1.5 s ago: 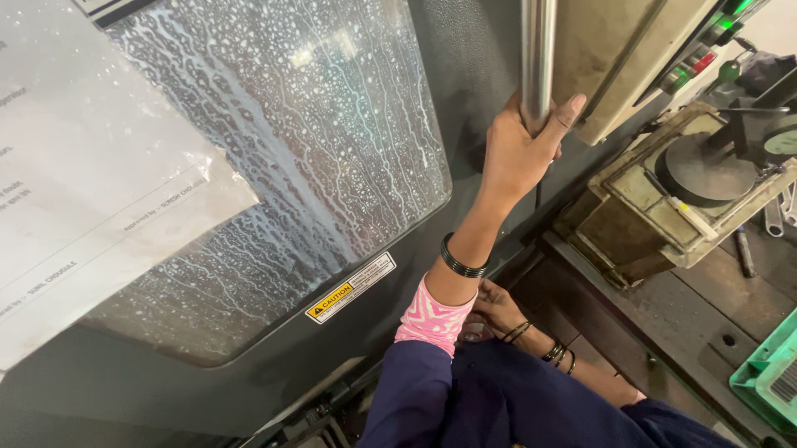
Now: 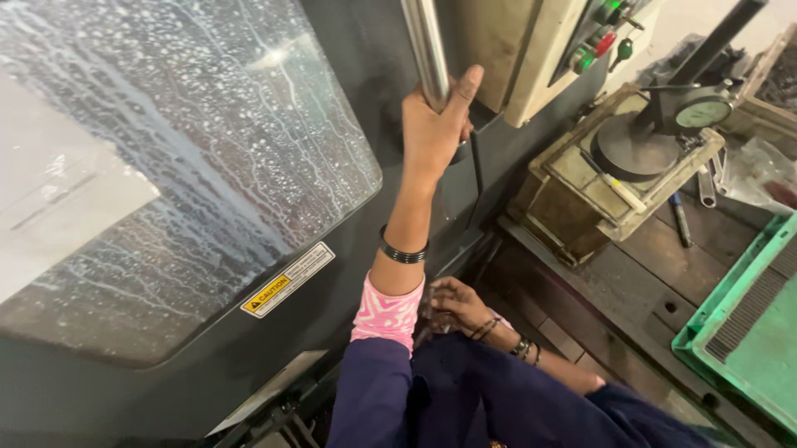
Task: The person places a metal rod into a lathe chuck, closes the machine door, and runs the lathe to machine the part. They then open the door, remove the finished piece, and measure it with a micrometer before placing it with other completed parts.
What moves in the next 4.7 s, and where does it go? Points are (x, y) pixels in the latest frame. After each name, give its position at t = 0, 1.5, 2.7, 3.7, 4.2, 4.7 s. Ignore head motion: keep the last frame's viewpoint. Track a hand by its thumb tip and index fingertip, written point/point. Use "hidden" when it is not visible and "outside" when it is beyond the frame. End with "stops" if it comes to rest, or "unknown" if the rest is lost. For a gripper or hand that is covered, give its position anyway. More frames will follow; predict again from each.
sliding lathe door with window and steel handle: (218, 205) (152, 228) (89, 318) (89, 318) (87, 304) (85, 289)
plain metal rod: hidden (451, 253) (412, 208) (221, 126) (211, 125) (209, 112)
left hand: (476, 70)/(461, 103) (361, 200)/(345, 226) (258, 108)/(248, 104) unknown
right hand: (434, 299)/(431, 284) (458, 251)/(445, 243) (418, 207)/(416, 192) (223, 112)/(224, 112) (215, 124)/(214, 116) (233, 122)/(213, 96)

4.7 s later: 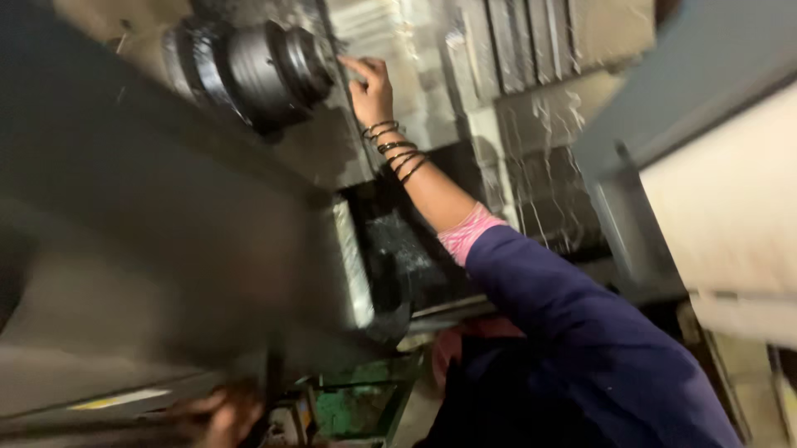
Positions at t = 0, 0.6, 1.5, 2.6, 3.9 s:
sliding lathe door with window and steel handle: (149, 268) (331, 287) hidden hidden hidden
left hand: (260, 402)/(245, 418) (483, 271)/(465, 251) outside outside outside
right hand: (356, 76)/(343, 42) outside (379, 426)/(377, 421) outside outside

